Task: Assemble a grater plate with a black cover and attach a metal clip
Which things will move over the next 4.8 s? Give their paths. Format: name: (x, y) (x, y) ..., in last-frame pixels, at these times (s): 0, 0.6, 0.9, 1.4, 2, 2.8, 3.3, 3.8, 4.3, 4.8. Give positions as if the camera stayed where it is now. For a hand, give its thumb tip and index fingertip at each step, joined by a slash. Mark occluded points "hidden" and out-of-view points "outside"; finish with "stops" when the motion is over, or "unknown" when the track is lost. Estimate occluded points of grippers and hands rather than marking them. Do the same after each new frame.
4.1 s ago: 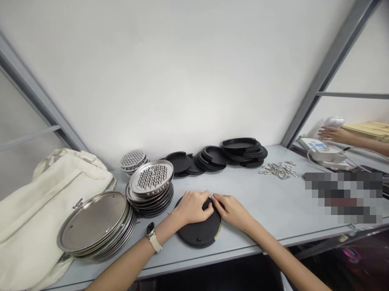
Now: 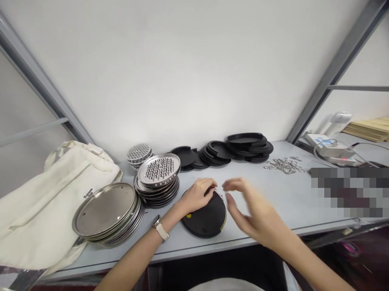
right hand: (243, 217)/(236, 208) (223, 196)/(222, 200) (224, 197)/(223, 201) (225, 198)/(221, 197) (228, 199)/(221, 197) (225, 202)/(216, 200) (225, 198)/(219, 194) (224, 195)/(223, 199) (223, 197)/(225, 202) (223, 199)/(225, 206)

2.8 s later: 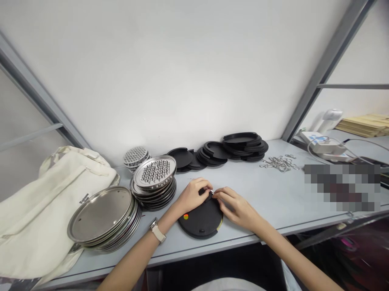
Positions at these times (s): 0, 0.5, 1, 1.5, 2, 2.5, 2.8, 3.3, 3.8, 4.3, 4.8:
small metal clip: (212, 193) (215, 194) (215, 193) (215, 197) (214, 200) (218, 200) (216, 198) stops
right hand: (221, 202)/(212, 200) (221, 198)/(215, 194) (220, 196)/(219, 199) (219, 197)/(221, 202) (218, 199)/(221, 206) (223, 204)/(223, 205) (218, 202)/(221, 205) stops

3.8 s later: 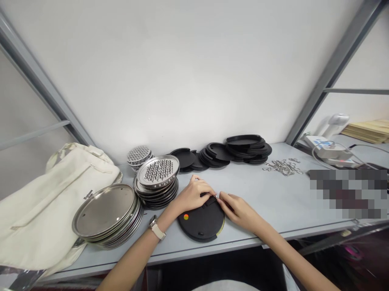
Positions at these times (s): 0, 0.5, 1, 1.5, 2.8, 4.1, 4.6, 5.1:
left hand: (212, 193)/(216, 197) (213, 195)/(217, 196) (213, 194)/(217, 197) (212, 193)/(217, 197) (212, 206)/(205, 203) (213, 204)/(205, 202) (213, 204)/(204, 201) (215, 201)/(207, 201)

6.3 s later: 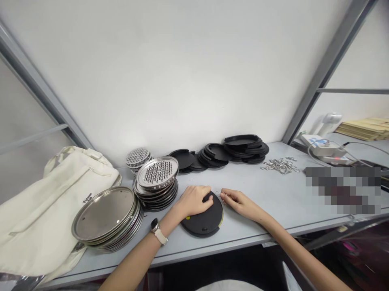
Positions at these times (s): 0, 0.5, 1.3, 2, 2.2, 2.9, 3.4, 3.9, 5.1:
black round cover with grater plate: (201, 213) (203, 219) (203, 218) (204, 220) (203, 219) (205, 219) (202, 217) (203, 222) (203, 222)
left hand: (211, 198)/(207, 199) (215, 204)/(212, 204) (215, 204)/(209, 205) (215, 205)/(211, 205) (215, 205)/(210, 205) (217, 204)/(211, 205) (213, 203)/(208, 203) (216, 208)/(211, 208) (220, 209)/(207, 208)
right hand: (221, 194)/(227, 204) (219, 196)/(222, 206) (219, 198)/(220, 206) (220, 199)/(218, 206) (220, 199)/(218, 206) (221, 200)/(230, 207) (224, 200)/(231, 207) (218, 198)/(223, 208) (218, 199)/(213, 207)

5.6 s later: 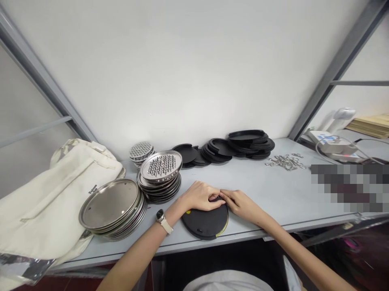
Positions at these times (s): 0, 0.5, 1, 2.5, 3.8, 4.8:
left hand: (222, 203)/(211, 201) (222, 202)/(211, 201) (223, 202)/(211, 201) (219, 197)/(216, 194) (219, 189)/(219, 192) (219, 203)/(214, 201)
right hand: (221, 195)/(213, 199) (222, 195)/(216, 201) (224, 195)/(223, 204) (226, 192)/(226, 197) (226, 193)/(227, 200) (224, 194)/(229, 203)

